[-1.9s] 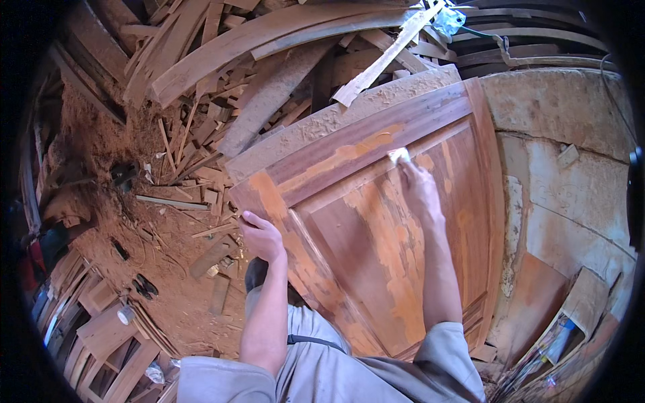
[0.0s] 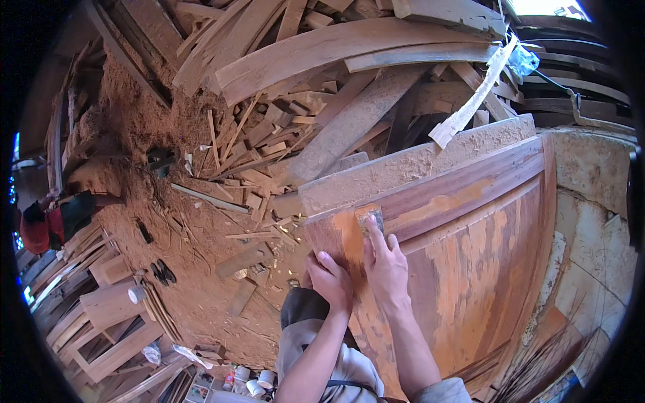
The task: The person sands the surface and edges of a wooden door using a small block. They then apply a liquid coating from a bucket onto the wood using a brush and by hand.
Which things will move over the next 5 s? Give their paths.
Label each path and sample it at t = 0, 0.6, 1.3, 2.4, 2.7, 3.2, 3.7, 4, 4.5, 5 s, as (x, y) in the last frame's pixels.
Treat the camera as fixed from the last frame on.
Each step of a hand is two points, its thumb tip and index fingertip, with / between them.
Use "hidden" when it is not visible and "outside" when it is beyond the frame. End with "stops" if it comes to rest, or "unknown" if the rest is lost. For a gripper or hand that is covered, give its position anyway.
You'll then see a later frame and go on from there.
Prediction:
metal putty knife with dark handle: (374, 228) (416, 210) (384, 233) (490, 202) (489, 201) (498, 184) (499, 181) (474, 190) (483, 198) (491, 193)
left hand: (320, 253)/(317, 251) (321, 250)/(318, 252) (323, 249)/(319, 249) (311, 248)/(301, 248) (307, 249)/(298, 251) (306, 247)/(295, 247) (306, 247)/(300, 249) stops
right hand: (369, 244)/(373, 221) (418, 226)/(409, 203) (382, 247)/(378, 223) (486, 207)/(495, 192) (488, 207)/(493, 192) (496, 190)/(499, 178) (500, 177)/(499, 173) (477, 189)/(475, 187) (479, 206)/(485, 192) (490, 189)/(492, 184)

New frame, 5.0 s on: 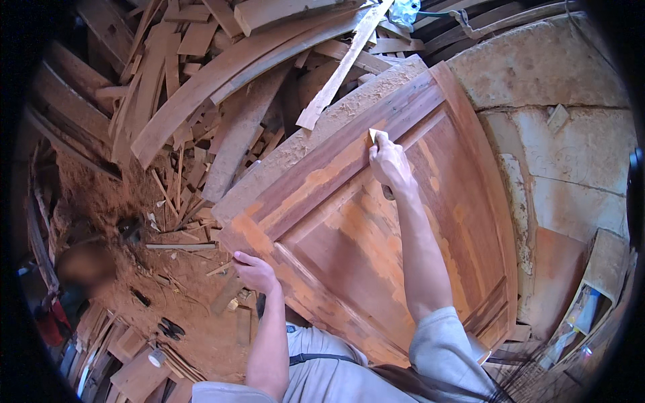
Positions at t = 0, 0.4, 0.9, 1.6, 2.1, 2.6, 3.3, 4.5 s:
metal putty knife with dark handle: (380, 147) (368, 168) (396, 161) (378, 169) (391, 167) (366, 158) (365, 172) (398, 123)
right hand: (375, 143)/(379, 138) (365, 178)/(363, 167) (395, 166)/(393, 151) (372, 172)/(375, 159) (388, 169)/(393, 156) (365, 149)/(367, 146) (360, 168)/(363, 175) (401, 129)/(398, 116)

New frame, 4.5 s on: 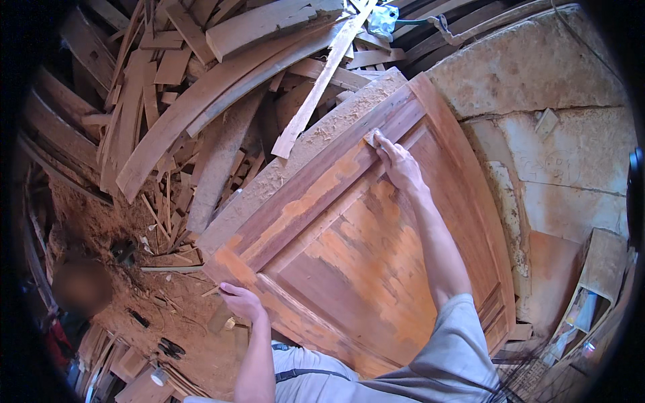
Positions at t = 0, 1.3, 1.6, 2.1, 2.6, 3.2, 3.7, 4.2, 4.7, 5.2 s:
metal putty knife with dark handle: (378, 144) (387, 141) (395, 153) (381, 140) (378, 143) (380, 140) (381, 145) (384, 134) (376, 253) (371, 375)
left hand: (222, 283)/(225, 286) (222, 284)/(225, 285) (222, 285)/(224, 286) (222, 284)/(226, 288) (223, 282)/(227, 284) (224, 281)/(226, 286) (225, 282)/(229, 286) (224, 282)/(226, 285) (222, 280)/(229, 283) (213, 259)/(220, 265)
right hand: (380, 150)/(378, 136) (388, 146)/(391, 127) (397, 158)/(397, 143) (382, 137)/(380, 131) (378, 147)/(379, 132) (379, 133)/(380, 131) (379, 147)/(381, 135) (386, 130)/(385, 124) (374, 237)/(363, 231) (385, 369)/(378, 367)

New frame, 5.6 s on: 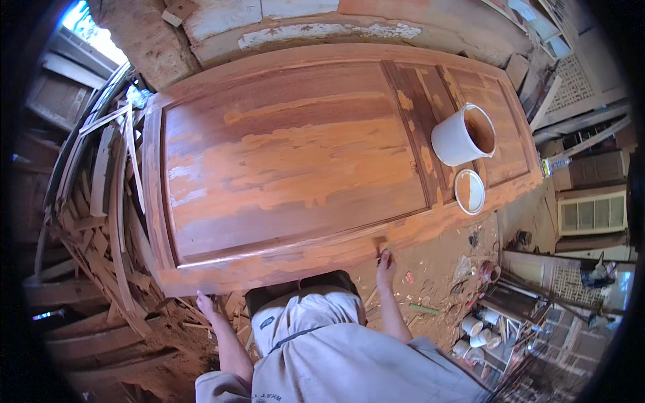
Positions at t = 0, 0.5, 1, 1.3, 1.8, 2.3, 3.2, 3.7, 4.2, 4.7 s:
metal putty knife with dark handle: (382, 254) (399, 282) (408, 244) (391, 248) (460, 175) (476, 149) (391, 249) (415, 271) (417, 257) (399, 275)
left hand: (197, 289)/(205, 289) (223, 288)/(226, 292) (238, 295)/(238, 296) (241, 314)/(245, 317) (237, 297)/(238, 299) (238, 300)/(239, 301) (245, 281)/(253, 281) (247, 276)/(256, 275) (243, 289)/(253, 287) (244, 290)/(253, 287)
right hand: (386, 252)/(381, 260) (405, 270)/(399, 274) (410, 241)/(414, 244) (388, 248)/(395, 246) (460, 179)/(457, 169) (477, 162)/(479, 150) (390, 250)/(387, 255) (414, 267)/(410, 266) (422, 254)/(412, 261) (397, 272)/(401, 273)

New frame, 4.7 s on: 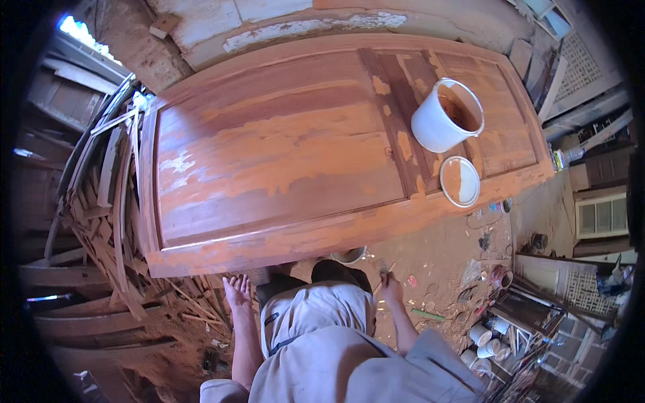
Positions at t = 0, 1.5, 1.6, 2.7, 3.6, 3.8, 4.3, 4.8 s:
metal putty knife with dark handle: (384, 275) (479, 133) (485, 126) (461, 109) (447, 107) (464, 112) (470, 116) (464, 110)
left hand: (220, 276)/(233, 276) (213, 275)/(223, 268) (214, 275)/(223, 268) (212, 246)/(224, 238) (209, 252)/(221, 244) (211, 255)/(222, 247) (212, 261)/(223, 251) (211, 261)/(223, 251)
right hand: (382, 272)/(387, 273) (470, 151)/(478, 135) (473, 145)/(482, 127) (468, 117)/(465, 112) (455, 115)/(454, 110) (472, 115)/(470, 115) (469, 114)/(471, 119) (465, 113)/(471, 116)

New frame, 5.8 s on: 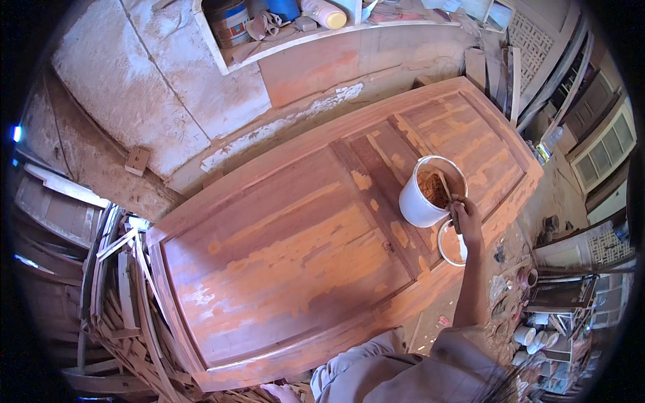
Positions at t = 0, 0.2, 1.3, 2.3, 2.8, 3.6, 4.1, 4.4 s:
metal putty knife with dark handle: (450, 201) (448, 202) (453, 201) (445, 195) (449, 202) (409, 238) (215, 272) (172, 274)
left hand: (258, 383)/(265, 371) (259, 383)/(265, 371) (260, 386)/(264, 373) (264, 386)/(267, 374) (261, 386)/(266, 374) (259, 385)/(264, 383) (216, 386)/(221, 392) (206, 377)/(213, 389)
right hand: (456, 204)/(452, 199) (457, 206)/(448, 199) (459, 206)/(455, 200) (449, 202)/(450, 197) (454, 207)/(447, 208) (405, 237)/(408, 225) (219, 279)/(216, 273) (176, 275)/(170, 270)

